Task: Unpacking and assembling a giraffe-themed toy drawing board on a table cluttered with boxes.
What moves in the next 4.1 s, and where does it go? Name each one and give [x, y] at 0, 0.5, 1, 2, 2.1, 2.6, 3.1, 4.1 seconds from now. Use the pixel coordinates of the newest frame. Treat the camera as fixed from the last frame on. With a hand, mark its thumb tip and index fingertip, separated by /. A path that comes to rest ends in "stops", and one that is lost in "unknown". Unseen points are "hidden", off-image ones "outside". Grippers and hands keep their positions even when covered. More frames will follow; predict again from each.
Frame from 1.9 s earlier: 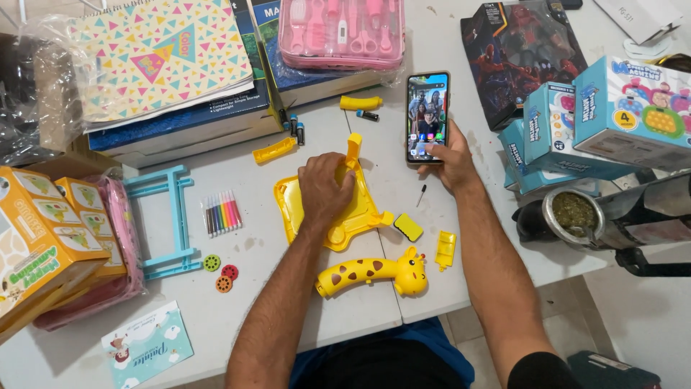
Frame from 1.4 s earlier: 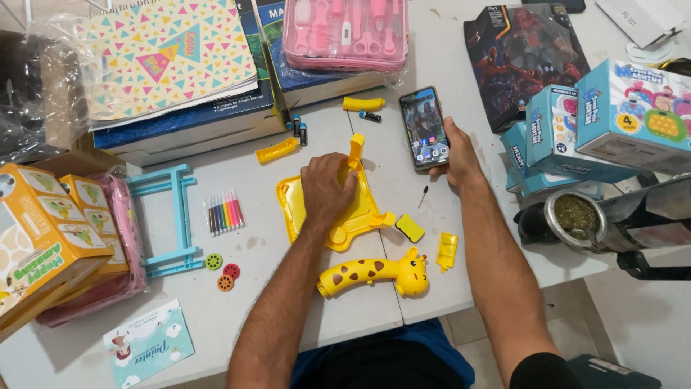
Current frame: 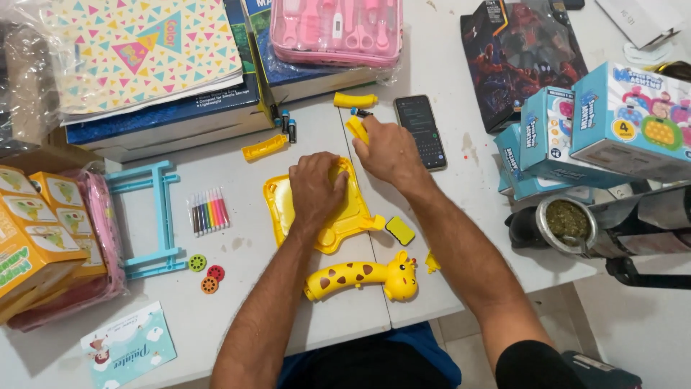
black smartphone: [421, 132] [421, 132] [421, 132] [418, 131] [420, 127] [434, 111] [465, 100] [434, 113]
curved yellow plastic leg: [357, 131] [374, 143] stops
right hand: [349, 136]/[363, 133] [433, 143]/[428, 130] [434, 176]/[443, 156] [409, 170]/[447, 128] [418, 170]/[448, 133] [425, 154]/[465, 136] [421, 146]/[476, 137] [419, 157]/[457, 134]

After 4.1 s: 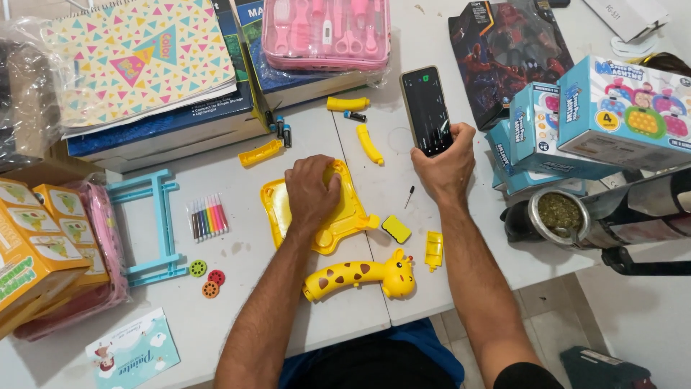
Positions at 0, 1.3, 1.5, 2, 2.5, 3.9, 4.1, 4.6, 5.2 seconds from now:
black smartphone: [426, 111] [418, 122] [416, 122] [418, 121] stops
left hand: [339, 173]/[334, 160] [341, 172]/[334, 157] [341, 172]/[334, 157] [341, 172]/[334, 156] [341, 172]/[333, 156] [341, 170]/[333, 153] [340, 170]/[333, 153] [341, 171]/[333, 154] [335, 169]/[327, 148]
right hand: [414, 155]/[450, 131] [397, 156]/[427, 117] [393, 151]/[422, 112] [401, 154]/[433, 115] [409, 155]/[443, 115] [408, 171]/[431, 135] [404, 174]/[425, 138] [400, 176]/[417, 144] [376, 231]/[368, 190]

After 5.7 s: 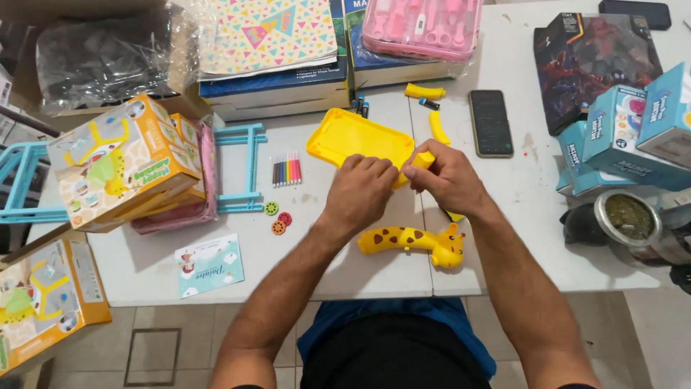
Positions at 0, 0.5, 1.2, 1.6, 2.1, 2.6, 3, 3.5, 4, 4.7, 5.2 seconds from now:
yellow drawing board: [360, 146] [373, 158] [393, 195] [373, 189] [377, 179] [381, 175] [382, 178] stops
curved yellow plastic leg: [419, 164] [446, 174] [476, 224] [530, 208] [515, 210] stops
left hand: [394, 196]/[397, 175] [401, 199]/[400, 193] [416, 237]/[417, 225] [376, 226]/[378, 224] [387, 211]/[389, 208] [408, 201]/[409, 199] [408, 212]/[411, 203] [405, 216]/[414, 208] [406, 218]/[416, 208] [414, 218]/[419, 209] [425, 250]/[429, 234]
right hand: [406, 170]/[406, 166] [445, 161]/[443, 158] [483, 203]/[470, 207] [544, 195]/[538, 199] [509, 215]/[516, 216] [507, 218]/[515, 221] [507, 218]/[515, 220] [506, 221]/[515, 225] [507, 219]/[515, 222] [506, 221]/[516, 223] [508, 217]/[520, 217]

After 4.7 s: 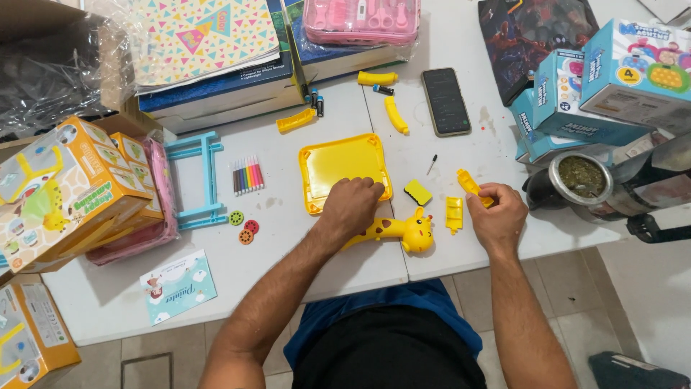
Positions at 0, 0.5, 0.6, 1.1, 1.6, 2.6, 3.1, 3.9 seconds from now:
yellow giraffe projector: [387, 229] [391, 229] [391, 230] [340, 215] [333, 217] [347, 216] [343, 213] [345, 250]
yellow battery cover: [455, 214] [455, 214] [455, 214] [455, 214] [453, 212] [363, 241] [360, 233] hidden
left hand: [378, 207]/[383, 197] [394, 237]/[396, 220] [393, 236]/[396, 218] [327, 210]/[350, 193] [326, 218]/[346, 193] [336, 220]/[357, 190] [330, 214]/[348, 183] [359, 264]/[359, 239]
right hand: [468, 197]/[478, 197] [469, 193]/[480, 191] [470, 192]/[482, 190] [477, 188]/[490, 188] [435, 222]/[455, 209] [370, 248]/[358, 234] [356, 254]/[353, 225] [408, 345]/[395, 332]

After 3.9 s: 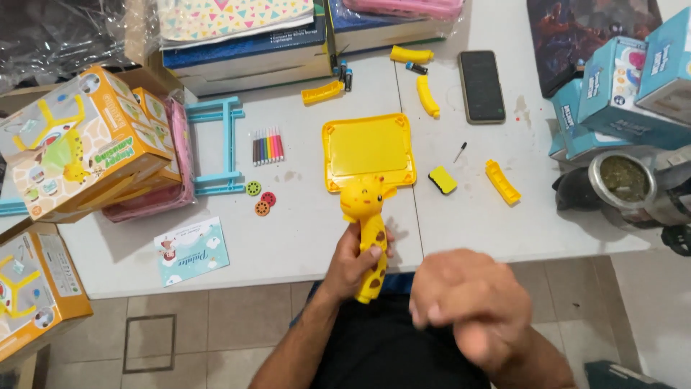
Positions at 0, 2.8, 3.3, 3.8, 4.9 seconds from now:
yellow giraffe projector: [370, 231] [362, 235] [352, 233] [407, 223] [509, 217]
clear plastic bag: [78, 41] [78, 41] [78, 41] [78, 41] [198, 44]
left hand: [380, 247]/[381, 222] [370, 253]/[370, 226] [355, 245]/[361, 220] [397, 245]/[401, 204] [263, 108]/[219, 54]
right hand: [455, 335]/[434, 320] [478, 378]/outside [417, 253]/[433, 219] [399, 251]/[403, 233] [483, 239]/[501, 226]

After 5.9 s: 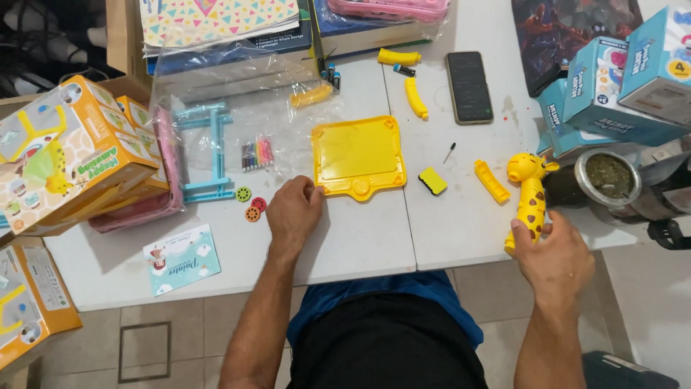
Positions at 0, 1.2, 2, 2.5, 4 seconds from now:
yellow drawing board: [358, 157] [358, 157] [354, 153] [387, 189] [333, 173]
clear plastic bag: [246, 117] [246, 117] [246, 117] [260, 125] [359, 215]
left hand: [321, 186]/[312, 186] [326, 228]/[324, 229] [340, 202]/[319, 180] [309, 170]/[287, 149] [412, 275]/[422, 272]
right hand: [513, 218]/[554, 216] [479, 139]/[498, 104] [387, 172]/[401, 147] [427, 195]/[418, 177] [345, 211]/[358, 185]

